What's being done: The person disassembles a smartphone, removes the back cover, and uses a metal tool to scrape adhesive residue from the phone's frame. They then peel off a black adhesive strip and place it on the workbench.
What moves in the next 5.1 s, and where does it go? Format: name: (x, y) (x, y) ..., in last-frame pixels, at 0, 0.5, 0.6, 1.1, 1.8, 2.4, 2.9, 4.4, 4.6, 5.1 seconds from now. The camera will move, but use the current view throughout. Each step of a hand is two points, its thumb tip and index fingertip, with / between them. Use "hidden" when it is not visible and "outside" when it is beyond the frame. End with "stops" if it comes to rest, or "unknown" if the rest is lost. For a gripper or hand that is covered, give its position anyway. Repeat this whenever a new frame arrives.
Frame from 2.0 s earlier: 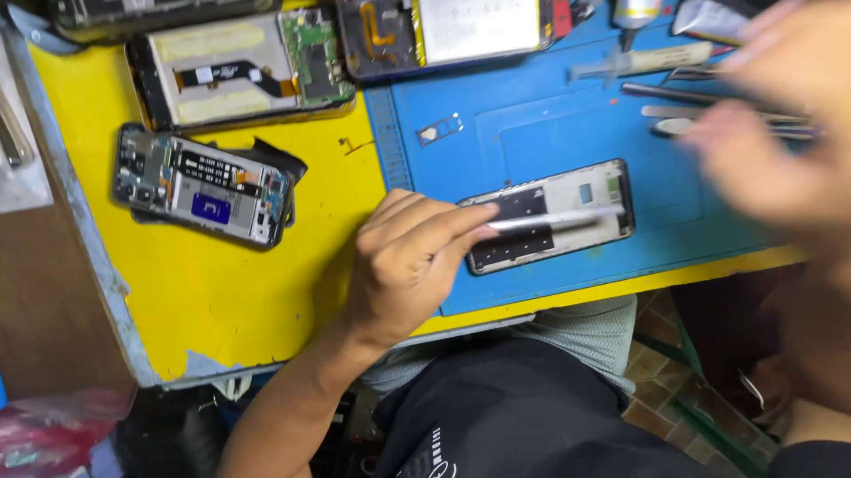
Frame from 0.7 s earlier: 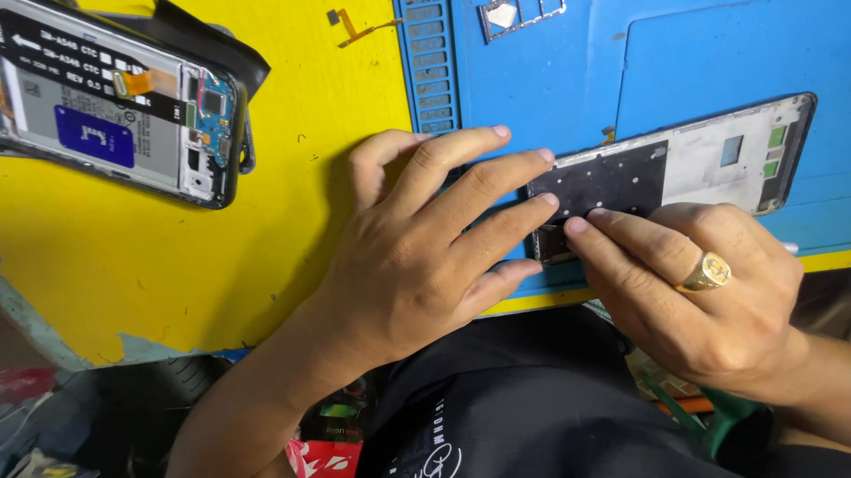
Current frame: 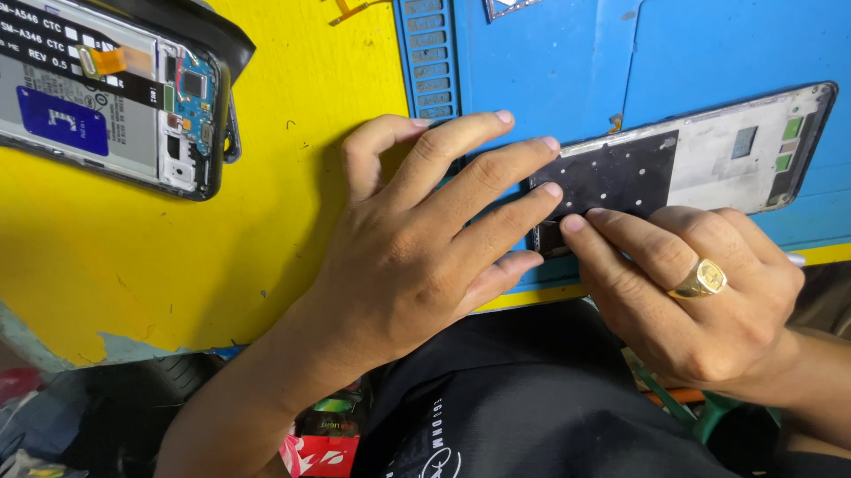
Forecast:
silver metal craft knife: (794, 260) (796, 251) (794, 245) (788, 235) (789, 255) (799, 242) (809, 249) (681, 245) (648, 252) (846, 234)
left hand: (534, 231)/(547, 195) (537, 235)/(549, 197) (534, 213)/(552, 197) (530, 183)/(552, 196) (527, 181)/(549, 198) (537, 191)/(547, 198) (565, 213)/(537, 246) (469, 228)/(449, 269) (469, 238)/(451, 260) (684, 206)/(580, 261)
right hand: (605, 249)/(572, 223) (603, 257)/(577, 234) (607, 242)/(574, 223) (595, 238)/(570, 223) (592, 255)/(571, 231) (596, 259)/(576, 237) (617, 262)/(586, 241) (538, 252)/(542, 221) (516, 260)/(512, 232) (653, 240)/(638, 184)

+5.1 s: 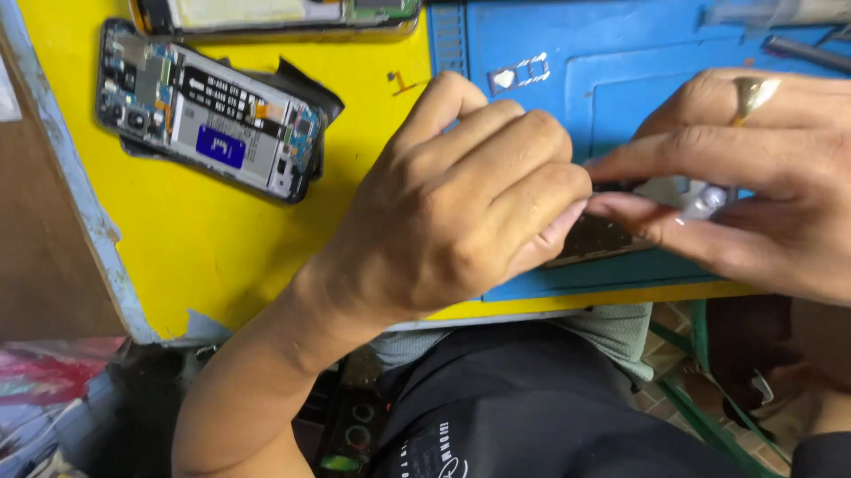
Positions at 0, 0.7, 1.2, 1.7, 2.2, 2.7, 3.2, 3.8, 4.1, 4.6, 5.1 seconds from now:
silver metal craft knife: (705, 203) (729, 219) (737, 205) (773, 200) (782, 198) (738, 211) (714, 222) (723, 222) (725, 219) (716, 224) (757, 236)
thin black adhesive strip: hidden hidden (595, 203) (601, 194) (605, 187) (598, 196) (596, 192) (591, 199) (594, 194) (589, 193) (590, 207)
left hand: (583, 164)/(537, 206) (588, 175)/(570, 205) (586, 174)/(576, 192) (596, 179)/(579, 174) (590, 179)/(572, 185) (589, 174)/(570, 199) (581, 175)/(569, 195) (567, 181)/(567, 208) (577, 185)/(566, 203) (571, 187)/(561, 203) (580, 196)/(567, 205)
right hand: (596, 216)/(585, 181) (602, 226)/(601, 197) (611, 188)/(624, 164) (620, 192)/(626, 176) (627, 190)/(635, 180) (600, 206)/(608, 193) (598, 213)/(600, 178) (603, 206)/(608, 193) (607, 212)/(612, 192) (595, 226)/(608, 190) (612, 211)/(622, 197)

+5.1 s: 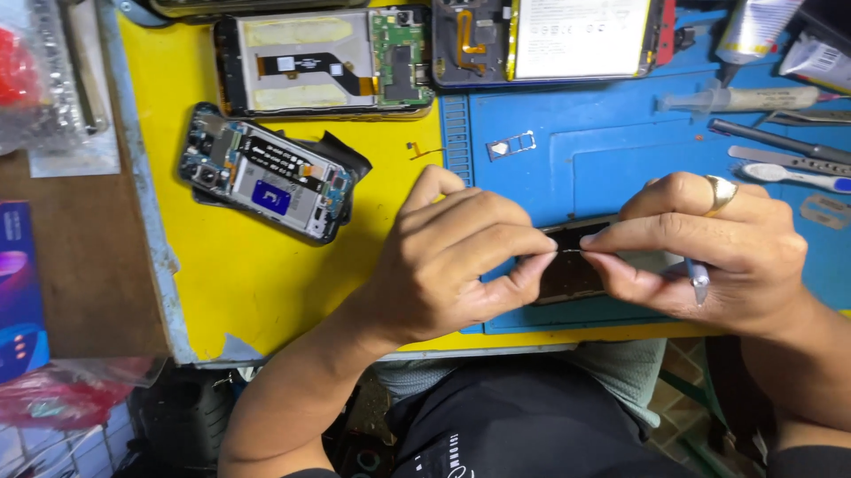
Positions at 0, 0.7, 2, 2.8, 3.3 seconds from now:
silver metal craft knife: (697, 274) (688, 280) (697, 284) (679, 280) (683, 279)
thin black adhesive strip: (569, 250) (567, 256) (504, 192) stops
left hand: (551, 239)/(542, 246) (553, 239)/(547, 245) (527, 296)/(535, 258) (522, 254)/(543, 250) (522, 253)/(541, 249)
right hand: (585, 253)/(592, 241) (574, 254)/(581, 238) (592, 286)/(561, 273) (564, 294)/(555, 282) (562, 293)/(554, 285)

